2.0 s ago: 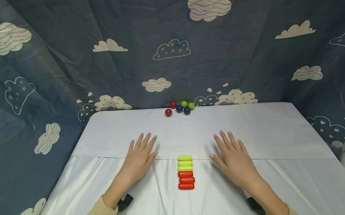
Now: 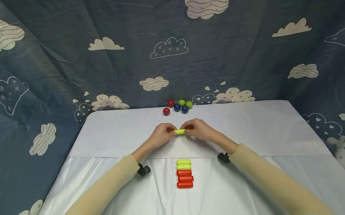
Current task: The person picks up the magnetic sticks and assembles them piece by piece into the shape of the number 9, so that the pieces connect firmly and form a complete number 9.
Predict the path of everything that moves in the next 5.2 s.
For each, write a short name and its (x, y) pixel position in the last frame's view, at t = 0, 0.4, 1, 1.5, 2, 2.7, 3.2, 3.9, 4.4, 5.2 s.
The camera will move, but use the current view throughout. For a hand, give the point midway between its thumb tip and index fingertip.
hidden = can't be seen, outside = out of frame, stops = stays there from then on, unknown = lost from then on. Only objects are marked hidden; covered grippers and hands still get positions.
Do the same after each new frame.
yellow-green magnetic stick: (180, 131) (179, 124) stops
blue ball: (185, 109) (185, 109) (185, 109) (184, 109) (186, 111) (189, 123) stops
blue ball: (177, 107) (177, 107) (177, 107) (177, 107) (177, 107) (177, 107) (177, 107) (177, 107) (178, 110) (170, 120)
left hand: (181, 132) (181, 123) (183, 124) (182, 124) (182, 124) (182, 124) (183, 119) (184, 106) (185, 109) (176, 119)
right hand: (187, 131) (187, 123) (188, 122) (188, 109) (190, 111) (193, 122) stops

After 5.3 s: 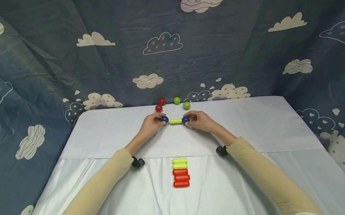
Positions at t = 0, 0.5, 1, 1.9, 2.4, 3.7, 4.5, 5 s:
yellow-green magnetic stick: (180, 161) (180, 161) (180, 161) (178, 152) (166, 133) stops
red ball: (158, 109) (158, 109) (158, 109) (158, 109) (158, 109) (158, 109) (159, 111) (160, 115)
left hand: (171, 119) (172, 121) (184, 151) (182, 151) (171, 133) (163, 116) (165, 109) (167, 116)

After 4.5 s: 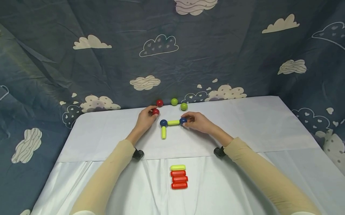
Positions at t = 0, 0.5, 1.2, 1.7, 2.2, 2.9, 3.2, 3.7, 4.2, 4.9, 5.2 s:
yellow-green magnetic stick: (178, 168) (178, 168) (178, 168) (178, 168) (178, 168) (178, 168) (178, 168) (177, 168) (178, 167) (175, 140) (174, 140)
red ball: (156, 112) (157, 116) (162, 141) stops
left hand: (162, 110) (164, 117) (168, 141) stops
right hand: (187, 121) (187, 121) (187, 119) (169, 129) (166, 132) (167, 132) (173, 137) (182, 165) (182, 165) (177, 140) (176, 140)

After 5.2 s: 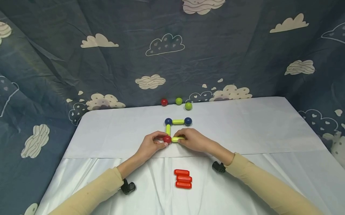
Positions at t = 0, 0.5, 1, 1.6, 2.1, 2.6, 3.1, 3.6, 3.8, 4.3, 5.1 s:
red magnetic stick: (182, 173) (182, 173) (181, 173) (184, 161) (191, 134) (190, 130) stops
green ball: (189, 106) (189, 106) (189, 106) (189, 106) (189, 106) (189, 106) (189, 106) (189, 106) (189, 106) (188, 106) (192, 120)
right hand: (181, 139) (184, 139) (185, 171) (187, 160) (195, 132) (195, 128) (195, 128) (196, 128) (199, 119) (192, 105) (196, 121)

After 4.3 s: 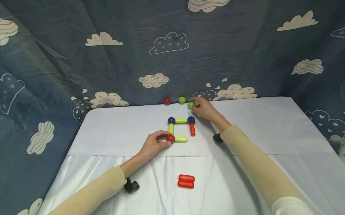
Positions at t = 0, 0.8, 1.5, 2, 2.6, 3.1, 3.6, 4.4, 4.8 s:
green ball: (191, 105) (196, 119) (193, 139) stops
right hand: (196, 104) (199, 120) (197, 140) (196, 138) (197, 127) (196, 127) (202, 132) (188, 175) (189, 174)

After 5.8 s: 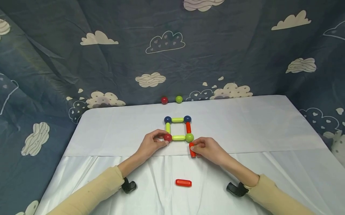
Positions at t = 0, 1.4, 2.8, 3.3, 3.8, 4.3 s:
left hand: (173, 138) (173, 137) (165, 122) (163, 101) (172, 101) (173, 102)
right hand: (197, 146) (197, 144) (193, 136) stops

